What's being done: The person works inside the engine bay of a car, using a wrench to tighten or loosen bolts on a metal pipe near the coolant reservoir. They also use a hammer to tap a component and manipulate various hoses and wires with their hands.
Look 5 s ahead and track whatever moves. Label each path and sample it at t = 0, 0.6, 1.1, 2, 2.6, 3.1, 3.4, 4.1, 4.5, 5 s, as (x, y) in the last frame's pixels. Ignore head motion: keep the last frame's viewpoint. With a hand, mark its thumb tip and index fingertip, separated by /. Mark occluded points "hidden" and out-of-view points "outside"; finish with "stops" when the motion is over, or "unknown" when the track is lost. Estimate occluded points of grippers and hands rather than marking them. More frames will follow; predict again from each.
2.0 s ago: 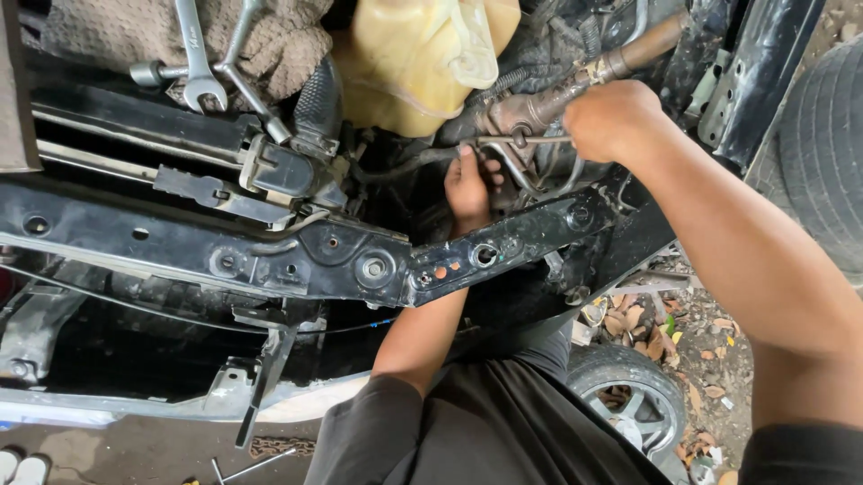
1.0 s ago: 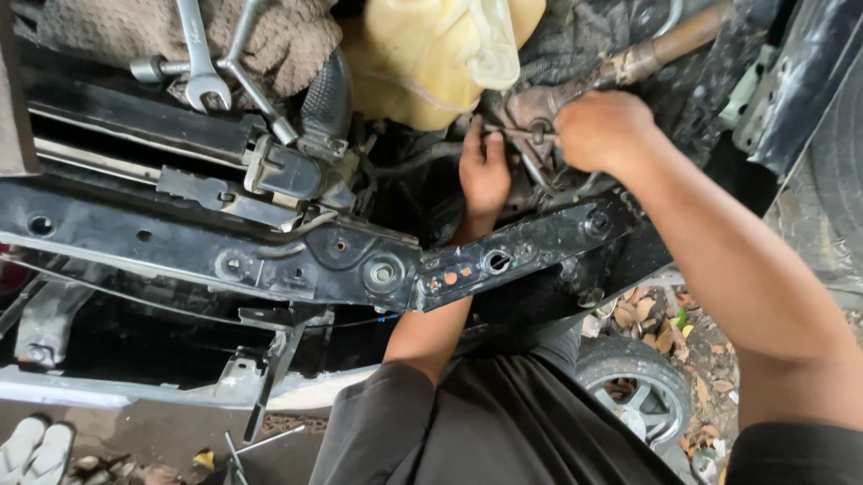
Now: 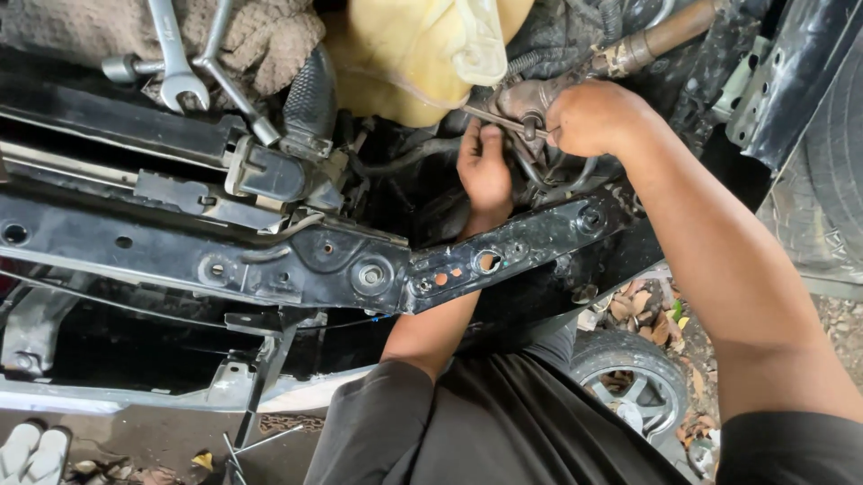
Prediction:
left hand: (493, 128)/(483, 112) (476, 113)/(478, 107) (456, 113)/(466, 116) (466, 96)/(463, 90) (465, 92)/(464, 114) (464, 99)/(477, 115) (465, 98)/(477, 114) (468, 92)/(471, 110) (482, 82)/(485, 90) (511, 75)/(495, 73)
right hand: (554, 140)/(556, 137) (554, 152)/(565, 139) (557, 151)/(570, 129) (561, 137)/(569, 131) (558, 148)/(570, 133) (563, 150)/(570, 137) (557, 156)/(562, 144) (551, 147)/(569, 136) (554, 163)/(567, 149) (553, 165)/(565, 152)

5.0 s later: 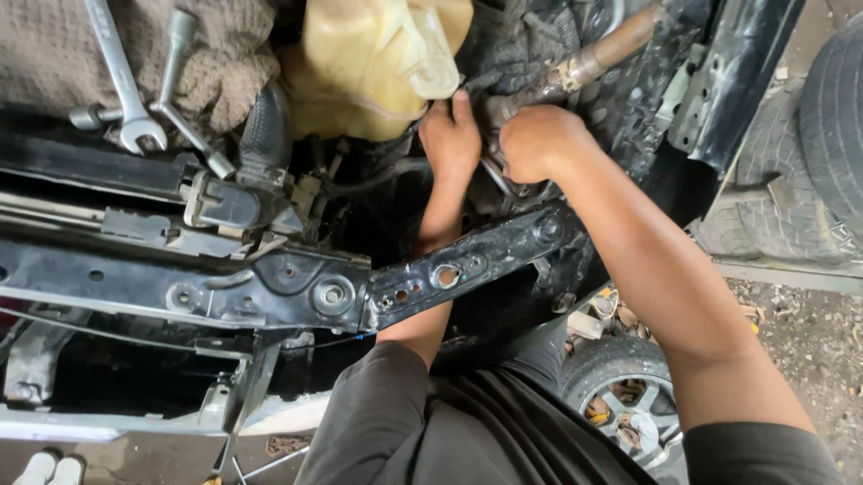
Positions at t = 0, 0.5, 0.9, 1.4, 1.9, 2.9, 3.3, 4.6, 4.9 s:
metal T-handle wrench: (491, 145) (498, 160) (494, 161) (488, 163) (484, 150) (471, 154) (486, 143) stops
left hand: (465, 88)/(453, 87) (504, 38)/(495, 51) (570, 61)/(543, 77) (598, 95)/(572, 68) (591, 131)/(593, 113) (556, 149)/(558, 116) (512, 181)/(512, 164) (437, 122)/(445, 126) (431, 128)/(449, 124)
right hand: (513, 172)/(525, 159) (512, 138)/(523, 132) (552, 216)/(562, 190) (566, 175)/(573, 174) (574, 159)/(579, 159) (554, 142)/(561, 142) (551, 125)/(535, 116) (529, 163)/(540, 148) (532, 165)/(534, 147)

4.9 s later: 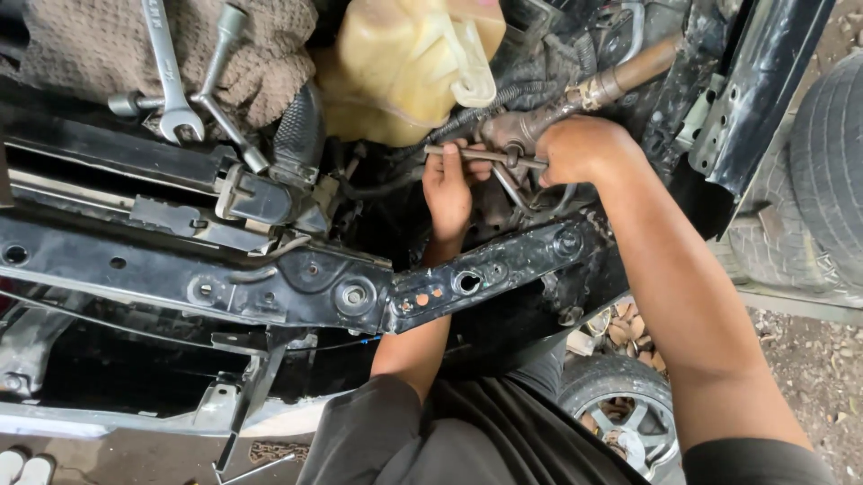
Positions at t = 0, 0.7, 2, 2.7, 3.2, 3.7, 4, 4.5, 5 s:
metal T-handle wrench: (502, 158) (500, 160) (510, 154) (505, 152) (512, 191) (505, 145) (507, 151) (507, 162) (504, 167)
left hand: (450, 145)/(467, 142) (470, 142)/(484, 164) (483, 112)/(474, 140) (491, 124)/(481, 148) (498, 121)/(495, 137) (506, 172)/(497, 173) (510, 182)/(503, 183) (504, 189)/(505, 190) (486, 183)/(493, 191)
right hand: (546, 185)/(548, 167) (540, 184)/(546, 175) (534, 180)/(543, 177) (521, 169)/(535, 173) (521, 203)/(527, 198) (523, 195)/(530, 188) (518, 136)/(533, 120) (524, 169)/(506, 128) (521, 182)/(542, 140)

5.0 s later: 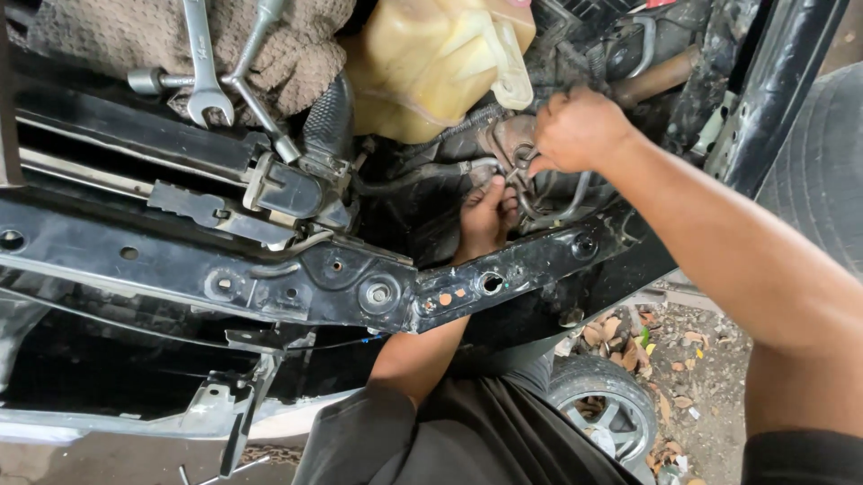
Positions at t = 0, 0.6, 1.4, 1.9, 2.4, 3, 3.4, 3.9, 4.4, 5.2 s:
left hand: (498, 181)/(505, 188) (494, 166)/(501, 176) (498, 154)/(485, 145) (496, 159)/(474, 148) (489, 143)/(480, 139) (486, 142)/(482, 156) (496, 151)/(504, 174) (495, 147)/(500, 158) (494, 148)/(490, 137) (493, 156)/(492, 151)
right hand: (540, 180)/(563, 139) (553, 171)/(572, 156) (571, 166)/(575, 167) (564, 169)/(576, 166) (584, 174)/(586, 174) (579, 172)/(576, 171) (563, 174)/(571, 169) (554, 174)/(559, 160) (550, 175)/(560, 170) (551, 167)/(560, 162)

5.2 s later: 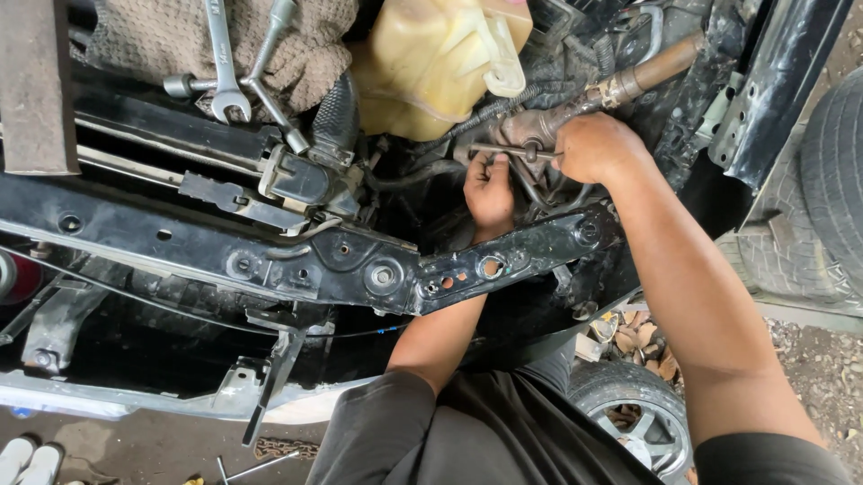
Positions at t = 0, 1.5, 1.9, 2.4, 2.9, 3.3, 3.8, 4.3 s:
metal T-handle wrench: (525, 152) (523, 159) (526, 163) (534, 169) (527, 204) (541, 148) (548, 143) (552, 165)
left hand: (501, 156)/(500, 152) (486, 150)/(498, 162) (499, 146)/(498, 152) (516, 126)/(506, 142) (550, 125)/(532, 124) (555, 146)/(545, 121) (561, 163)/(559, 138) (564, 183)/(562, 153)
right hand: (555, 164)/(564, 160) (548, 172)/(552, 170) (552, 180)/(558, 176) (547, 189)/(560, 182) (540, 220)/(549, 213) (562, 119)/(561, 109) (566, 111)/(569, 108) (588, 170)/(597, 167)

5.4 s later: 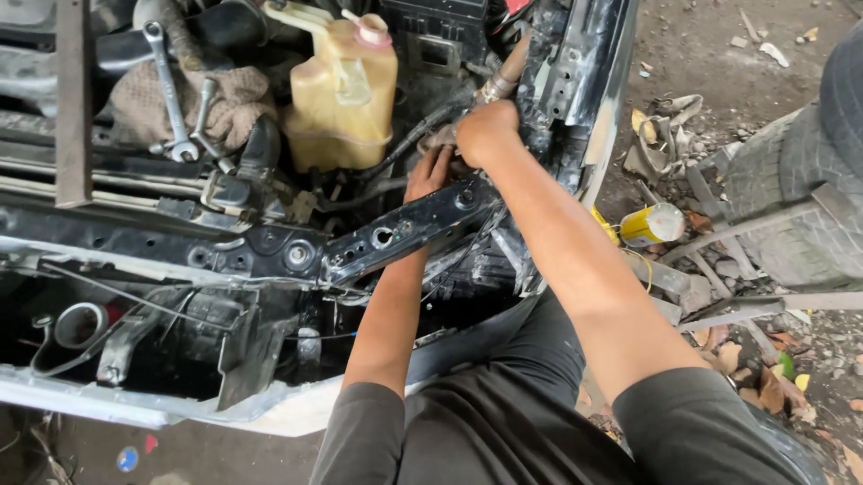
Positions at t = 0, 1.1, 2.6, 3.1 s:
left hand: (455, 182)/(447, 147) (460, 359)/(453, 333) (340, 235)/(339, 192) (338, 228)/(338, 190)
right hand: (472, 149)/(476, 144) (501, 100)/(489, 84) (460, 82)/(457, 66) (393, 118)/(400, 99)

